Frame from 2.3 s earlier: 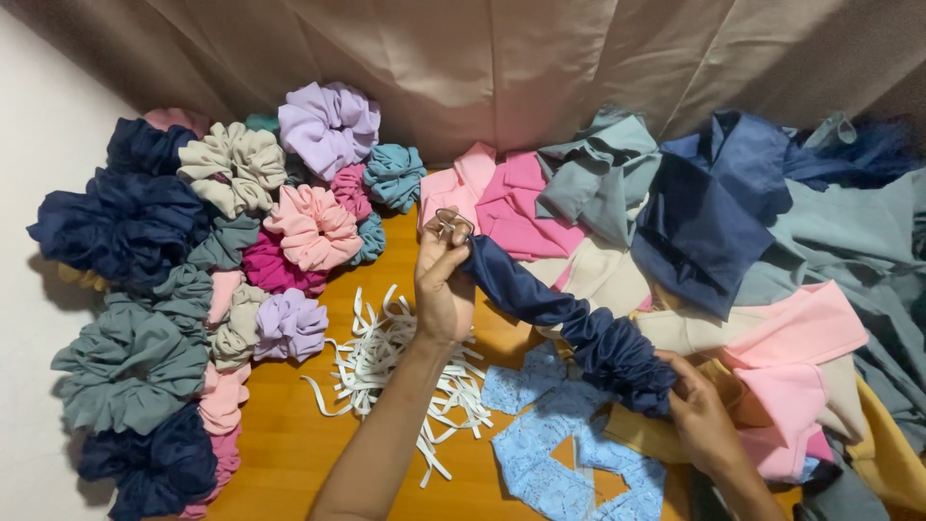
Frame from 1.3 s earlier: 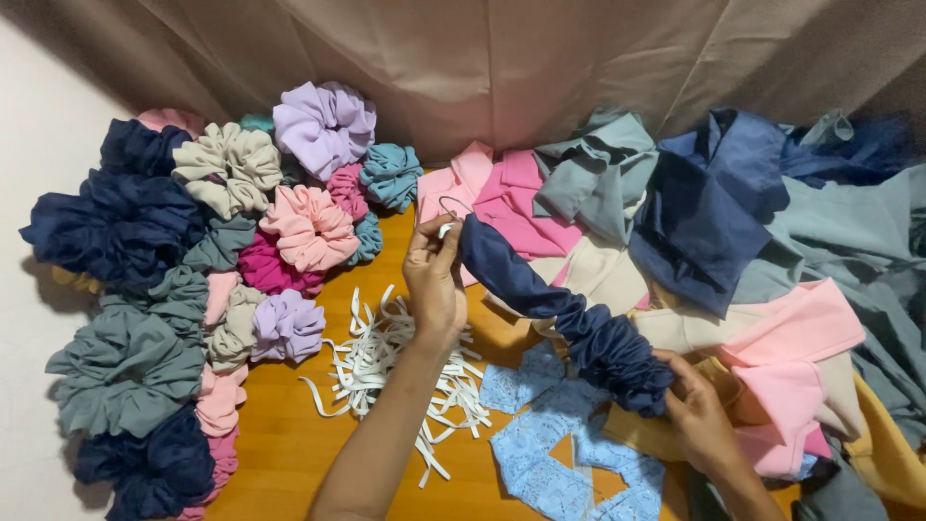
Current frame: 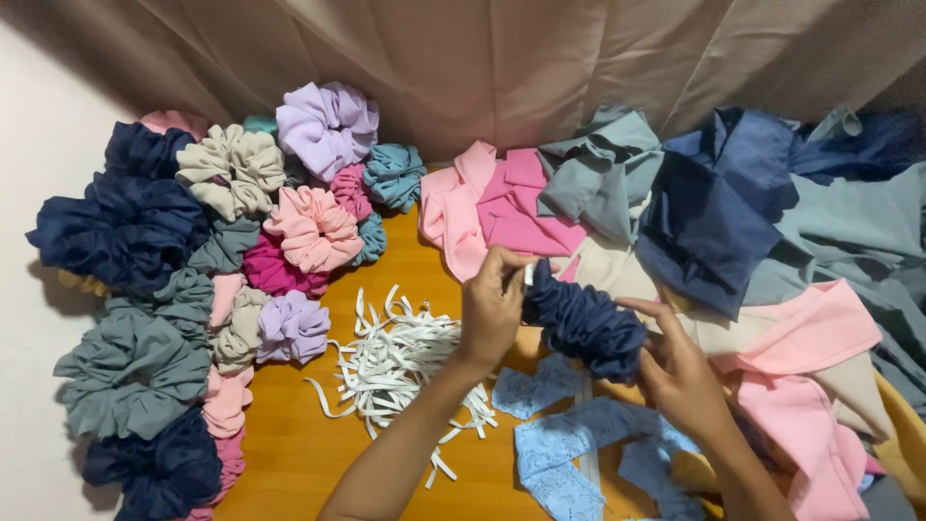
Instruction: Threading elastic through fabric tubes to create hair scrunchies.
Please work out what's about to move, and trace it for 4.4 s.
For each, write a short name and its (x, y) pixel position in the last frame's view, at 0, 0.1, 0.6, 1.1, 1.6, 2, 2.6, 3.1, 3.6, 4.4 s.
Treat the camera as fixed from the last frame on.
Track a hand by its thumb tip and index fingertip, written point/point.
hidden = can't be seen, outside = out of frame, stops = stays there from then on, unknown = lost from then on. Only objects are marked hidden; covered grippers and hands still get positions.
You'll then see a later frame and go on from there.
navy satin fabric tube: (584, 321) (568, 310) (537, 315) (527, 308) (549, 370) (522, 294) (476, 353) (501, 323) (505, 344) (553, 335)
white elastic strip: (528, 274) (497, 258) (422, 282) (361, 270) (441, 320) (405, 282) (355, 276) (421, 337) (395, 345) (499, 354)
light pink fabric strip: (799, 376) (801, 373) (800, 373) (799, 365) (820, 359) (781, 381) (798, 341) (790, 357) (797, 348) (809, 326)
light blue lace fabric strip: (586, 431) (586, 434) (586, 434) (586, 434) (586, 434) (572, 439) (758, 428) (624, 420) (624, 427) (630, 422)
left hand: (524, 269)/(528, 267) (503, 255)/(505, 254) (440, 274)/(436, 280) (380, 269)/(374, 273) (456, 314)/(448, 323) (422, 279)/(417, 288) (380, 275)/(374, 281) (439, 358)/(445, 352) (413, 342)/(406, 346) (505, 355)/(508, 357)
right hand: (634, 347)/(618, 305) (620, 330)/(608, 287) (609, 335)/(592, 295) (640, 348)/(624, 305) (654, 378)/(642, 325) (567, 369)/(574, 309) (600, 398)/(568, 371) (586, 346)/(581, 283) (612, 351)/(593, 303) (623, 336)/(600, 299)

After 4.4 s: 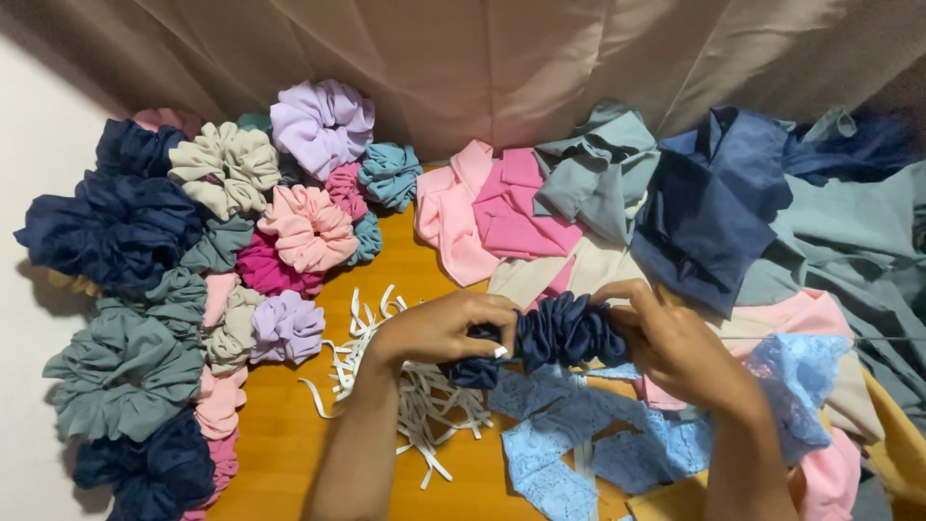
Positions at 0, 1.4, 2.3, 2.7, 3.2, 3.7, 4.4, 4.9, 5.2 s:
navy satin fabric tube: (553, 333) (544, 283) (549, 292) (588, 328) (550, 310) (513, 282) (555, 285) (497, 290) (557, 301)
white elastic strip: (499, 352) (393, 267) (426, 283) (547, 346) (448, 293) (436, 285) (502, 308) (443, 265) (522, 323)
long metal wire threader: (817, 339) hidden hidden (792, 348) (809, 346) hidden hidden hidden (791, 348)
left hand: (504, 352)/(508, 355) (405, 270)/(408, 274) (426, 281)/(435, 283) (543, 342)/(555, 337) (452, 294)/(460, 290) (434, 291)/(451, 292) (507, 309)/(512, 315) (447, 273)/(467, 263) (529, 315)/(539, 310)
right hand: (622, 333)/(599, 297) (698, 310)/(697, 283) (660, 310)/(663, 284) (634, 325)/(624, 282) (648, 309)/(646, 276) (688, 299)/(695, 273) (620, 297)/(610, 281) (650, 282)/(642, 259) (625, 290)/(617, 269)

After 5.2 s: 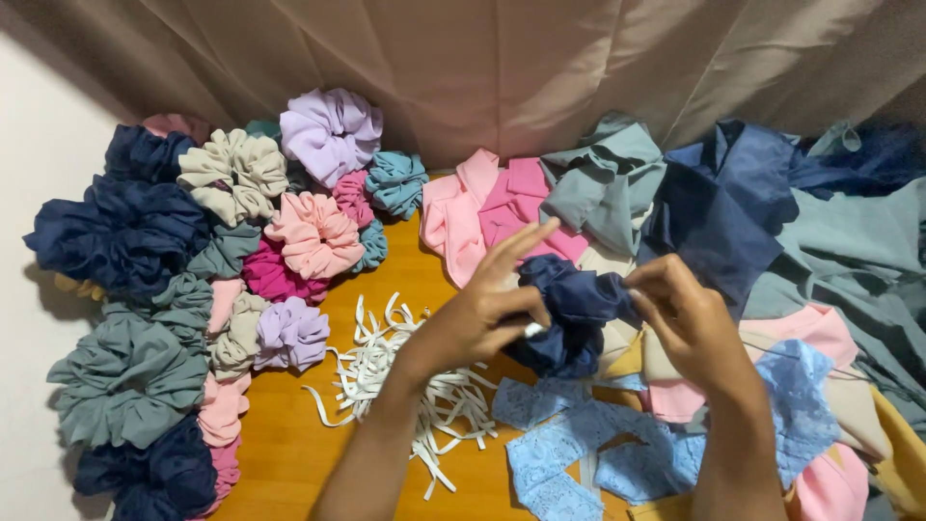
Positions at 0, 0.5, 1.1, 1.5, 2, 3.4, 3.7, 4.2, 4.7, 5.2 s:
navy satin fabric tube: (567, 308) (512, 318) (589, 341) (519, 299) (567, 343) (558, 347) (554, 340) (547, 334) (539, 339) (534, 340)
white elastic strip: (532, 330) (485, 291) (554, 317) (468, 277) (545, 315) (550, 324) (549, 301) (553, 285) (546, 294) (542, 295)
long metal wire threader: (803, 357) (798, 360) (805, 356) (795, 359) (782, 362) stops
left hand: (539, 322)/(549, 317) (481, 292)/(495, 293) (550, 307)/(558, 311) (478, 272)/(488, 273) (540, 305)/(548, 304) (564, 306)/(577, 311) (562, 302)/(559, 268) (550, 297)/(545, 285) (549, 300)/(546, 268) (539, 301)/(538, 273)
right hand: (634, 298)/(627, 277) (618, 299)/(616, 281) (624, 292)/(618, 284) (608, 284)/(607, 281) (588, 286)/(590, 281) (571, 276)/(562, 275) (563, 282)/(564, 264) (562, 284)/(576, 264) (560, 294)/(564, 271) (540, 304)/(549, 271)

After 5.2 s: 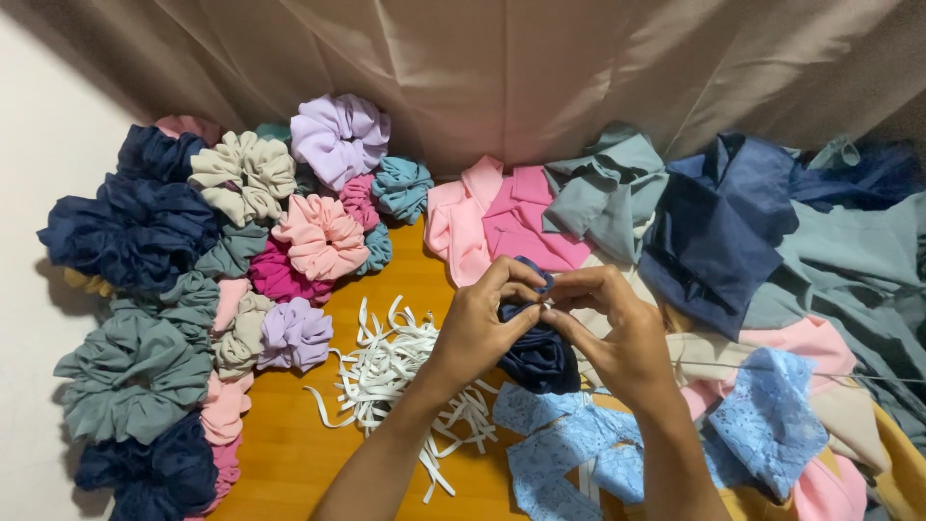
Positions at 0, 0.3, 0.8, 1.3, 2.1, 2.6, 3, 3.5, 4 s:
navy satin fabric tube: (538, 350) (561, 341) (538, 307) (575, 382) (564, 392) (565, 381) (570, 377) stops
white elastic strip: (547, 305) (562, 308) (558, 298) (601, 304) (641, 302) (602, 296) (594, 293) (586, 285) (589, 292)
left hand: (544, 311)/(543, 284) (558, 324)/(558, 287) (561, 348)/(544, 271) (601, 361)/(582, 316) (605, 345)/(589, 339) (585, 308)/(582, 306) (583, 305)/(579, 305) (573, 300)/(571, 300) (583, 307)/(589, 302)
right hand: (545, 315)/(555, 282) (572, 296)/(587, 271) (560, 306)/(578, 293) (630, 284)/(664, 273) (699, 264)/(754, 273) (625, 276)/(615, 261) (611, 274)/(616, 242) (616, 265)/(616, 252) (596, 276)/(598, 259)

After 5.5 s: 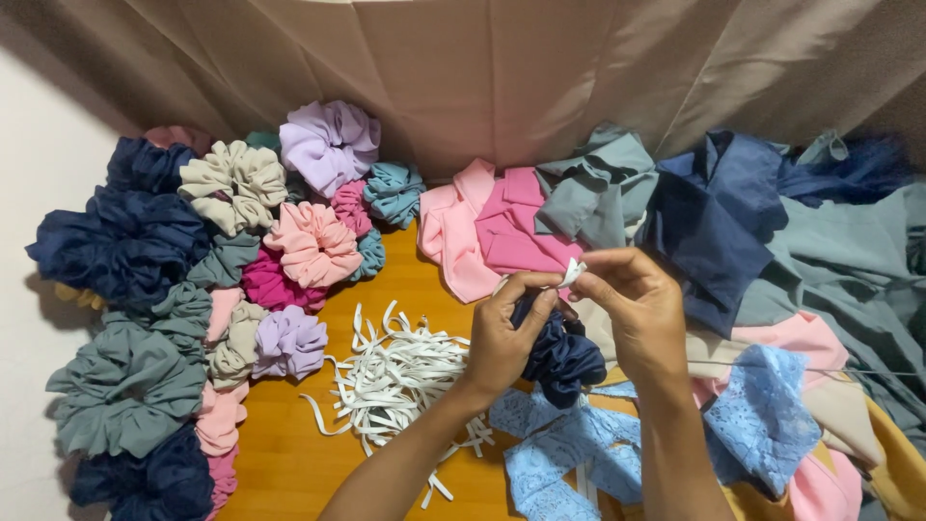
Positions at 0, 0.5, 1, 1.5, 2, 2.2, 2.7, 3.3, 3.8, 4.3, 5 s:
navy satin fabric tube: (561, 357) (559, 356) (562, 355) (567, 358) (574, 361) (557, 361) (564, 399) (525, 389) (512, 346) (509, 339) (481, 287)
white elastic strip: (572, 272) (565, 275) (571, 277) (579, 286) (581, 296) (556, 306) (625, 300) (569, 285) (522, 267) (508, 265) (526, 275)
left hand: (562, 289)/(571, 280) (556, 288)/(568, 283) (558, 290)/(572, 282) (573, 295)/(581, 285) (573, 320)/(573, 296) (559, 331)/(567, 292) (593, 325)/(587, 331) (539, 309)/(540, 318) (523, 273)/(530, 263) (502, 271)/(505, 262) (521, 282)/(528, 272)
right hand: (579, 273)/(586, 252) (570, 282)/(575, 275) (576, 280)/(582, 260) (582, 289)/(572, 271) (598, 277)/(594, 264) (570, 285)/(562, 277) (670, 257)/(671, 251) (603, 261)/(602, 252) (543, 291)/(538, 287) (542, 287)/(542, 280) (543, 299)/(536, 290)

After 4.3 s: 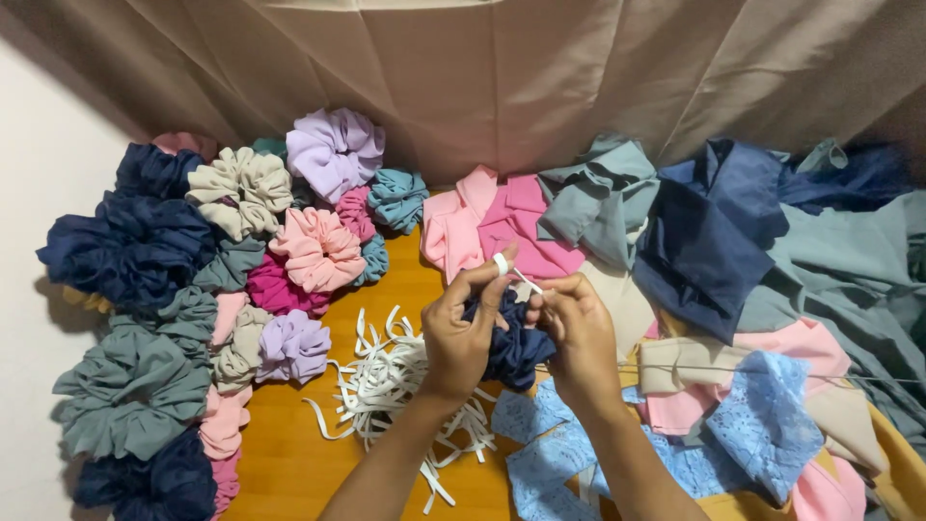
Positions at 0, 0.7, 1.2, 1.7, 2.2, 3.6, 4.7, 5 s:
navy satin fabric tube: (512, 344) (483, 293) (518, 366) (530, 380) (539, 386) (541, 344) (530, 330) (529, 333)
white elastic strip: (511, 271) (528, 281) (537, 289) (551, 314) (557, 318) (548, 302) (536, 275) (534, 272)
left hand: (505, 277)/(508, 268) (523, 288)/(530, 278) (533, 295)/(539, 296) (546, 318)/(545, 321) (554, 317)/(553, 321) (535, 289)/(546, 294) (542, 285)/(530, 280) (538, 284)/(529, 280)
right hand: (545, 293)/(544, 285) (545, 305)/(538, 295) (557, 291)/(550, 260) (546, 330)/(547, 322) (551, 340)/(556, 330) (550, 297)/(556, 297) (548, 277)/(549, 287) (543, 276)/(543, 286)

